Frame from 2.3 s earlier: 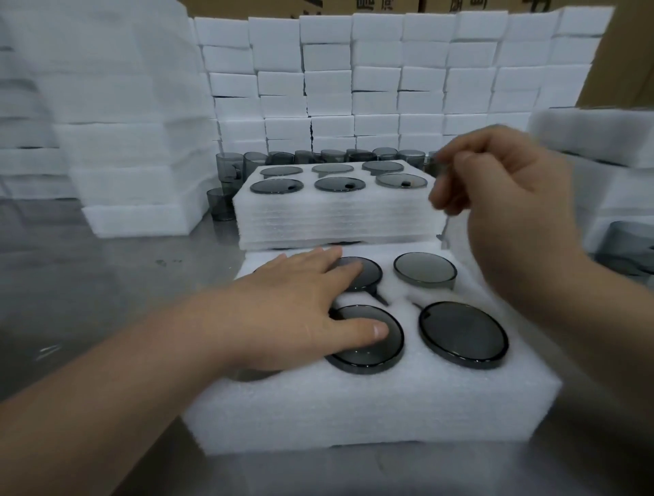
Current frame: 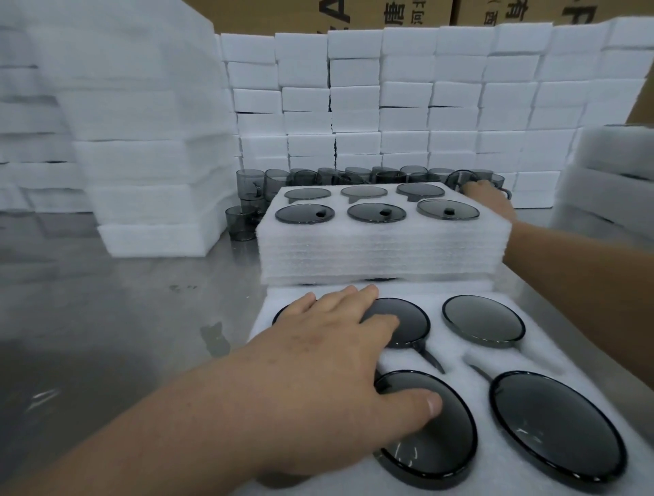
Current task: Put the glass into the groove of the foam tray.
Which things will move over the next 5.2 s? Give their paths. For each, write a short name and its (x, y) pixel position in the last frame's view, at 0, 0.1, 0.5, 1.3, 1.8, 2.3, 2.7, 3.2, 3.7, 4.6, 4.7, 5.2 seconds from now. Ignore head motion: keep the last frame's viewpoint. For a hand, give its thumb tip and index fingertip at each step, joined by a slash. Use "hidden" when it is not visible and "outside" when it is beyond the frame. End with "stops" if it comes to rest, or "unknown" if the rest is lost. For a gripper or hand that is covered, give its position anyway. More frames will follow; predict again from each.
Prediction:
smoky gray glass cup with handle: hidden (470, 176) (546, 92) (422, 241) (403, 266) (390, 238) (386, 239) (401, 221) (405, 229) (392, 239) (386, 238) (383, 236)
left hand: (442, 400)/(414, 299) (444, 399)/(416, 300) (442, 370)/(407, 269) (445, 336)/(397, 248) (448, 320)/(394, 234) (429, 293)/(380, 225) (419, 277)/(369, 220) (413, 269)/(345, 165) (350, 234)/(391, 208) (338, 221)/(354, 266) (356, 225)/(345, 248) (433, 291)/(370, 198)

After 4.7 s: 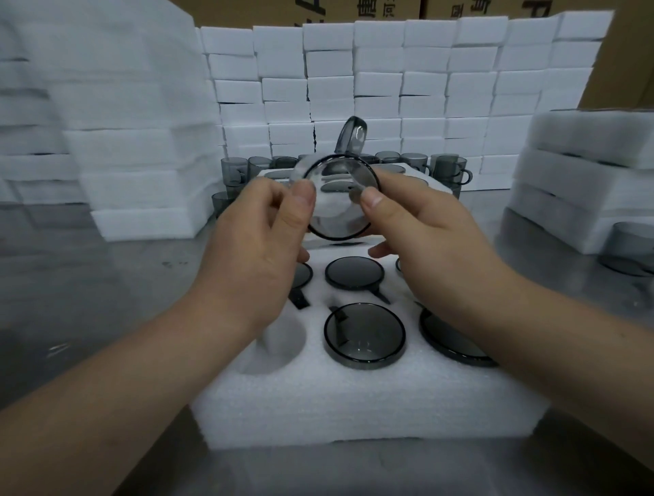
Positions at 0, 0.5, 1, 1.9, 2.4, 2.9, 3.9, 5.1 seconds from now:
smoky gray glass cup with handle: (337, 194) (336, 194) (341, 187) (333, 185) (344, 207) (338, 206) (287, 237) (259, 333)
left hand: (306, 178)/(308, 206) (370, 230)/(319, 160) (366, 229)/(318, 148) (359, 227)/(324, 172) (367, 250)/(351, 156) (308, 192)/(318, 154) (259, 235)/(329, 191) (347, 265)/(347, 280)
right hand: (358, 188)/(335, 161) (352, 220)/(324, 202) (363, 211)/(347, 186) (371, 201)/(351, 171) (352, 205)/(354, 162) (347, 199)/(360, 167) (318, 241)/(336, 164) (336, 210)/(333, 185)

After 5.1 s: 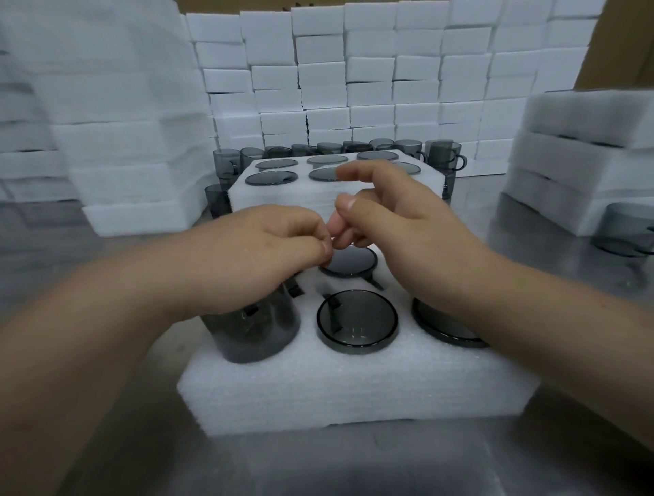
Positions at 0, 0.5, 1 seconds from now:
smoky gray glass cup with handle: (252, 322) (257, 338) (255, 345)
left hand: (337, 251)/(339, 267) (380, 280)/(375, 249) (375, 294)/(380, 245)
right hand: (326, 197)/(322, 172) (327, 192)/(320, 176) (320, 201)/(312, 187)

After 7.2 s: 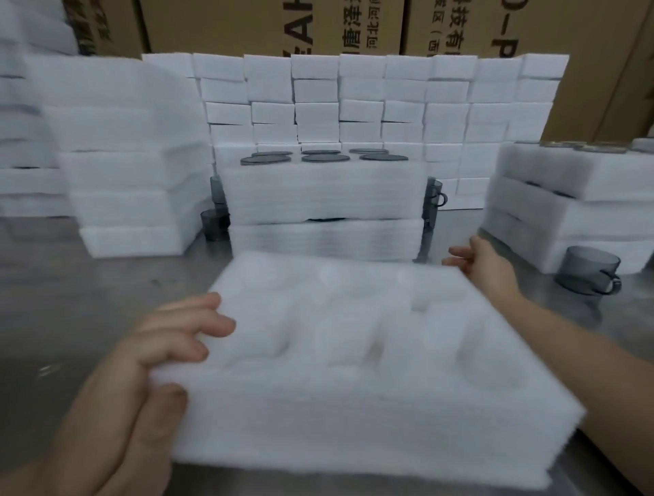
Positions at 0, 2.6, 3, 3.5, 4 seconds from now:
white foam tray with six grooves: (363, 358) (364, 369) (343, 363) (337, 368) (337, 368)
smoky gray glass cup with handle: hidden (331, 223) (332, 273) (333, 260) (344, 260)
left hand: (184, 361)/(239, 316) (335, 198)/(319, 211) (361, 259)/(324, 258) (359, 266)/(304, 221) (334, 243)/(366, 245)
right hand: (470, 239)/(449, 247) (426, 240)/(434, 271) (411, 243)/(412, 259) (360, 263)/(348, 219) (363, 283)/(344, 273)

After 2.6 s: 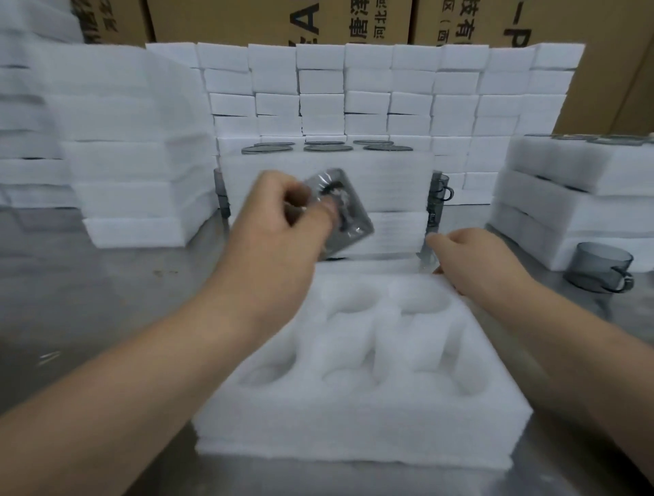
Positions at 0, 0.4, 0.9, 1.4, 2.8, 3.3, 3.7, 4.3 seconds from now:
white foam tray with six grooves: (363, 363) (342, 357) (335, 361) stops
smoky gray glass cup with handle: (331, 213) (332, 264) (334, 250) (345, 250) (416, 257) (426, 308) (423, 326) (425, 330)
left hand: (335, 186)/(319, 200) (361, 250)/(323, 248) (359, 257)/(304, 211) (334, 233)/(366, 235) (379, 380)/(385, 286) (379, 383)/(384, 278) (383, 385)/(385, 284) (386, 385)/(382, 294)
right hand: (430, 233)/(438, 266) (415, 236)/(416, 253) (360, 254)/(349, 209) (362, 274)/(344, 264) (388, 223)/(425, 236) (378, 288)/(425, 306) (379, 317)/(438, 346) (366, 340)/(367, 306)

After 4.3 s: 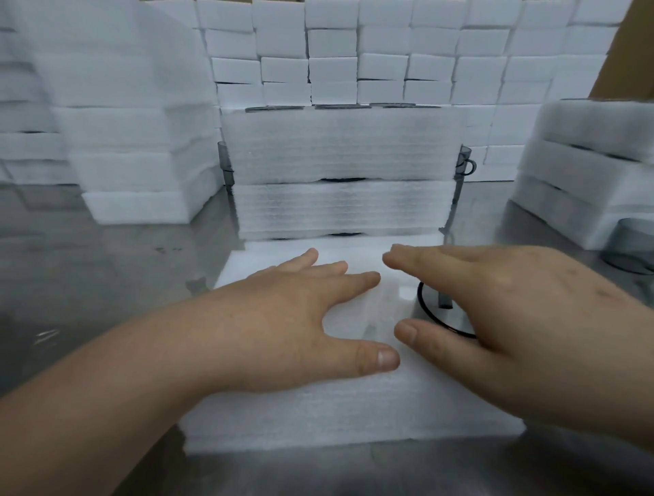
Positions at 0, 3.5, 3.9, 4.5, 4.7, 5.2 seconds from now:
smoky gray glass cup with handle: (456, 311) (463, 334) stops
smoky gray glass cup with handle: hidden hidden (350, 216) (362, 247) (376, 253) (337, 251)
right hand: (392, 321)/(389, 284) (409, 383)/(340, 261) (427, 278)/(436, 195) (404, 270)/(379, 227) (417, 246)/(402, 219) (435, 242)/(411, 205)

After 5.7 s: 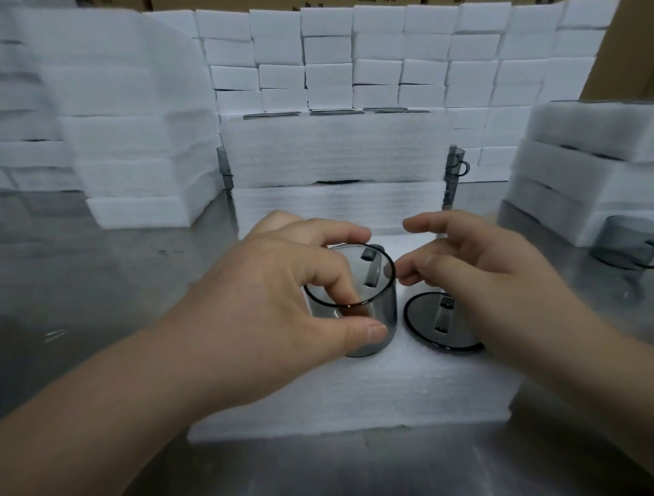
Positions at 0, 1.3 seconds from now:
smoky gray glass cup with handle: (353, 299) (349, 327)
left hand: (394, 347)/(386, 316) (320, 204)/(356, 204)
right hand: (415, 259)/(393, 226) (386, 291)/(361, 294)

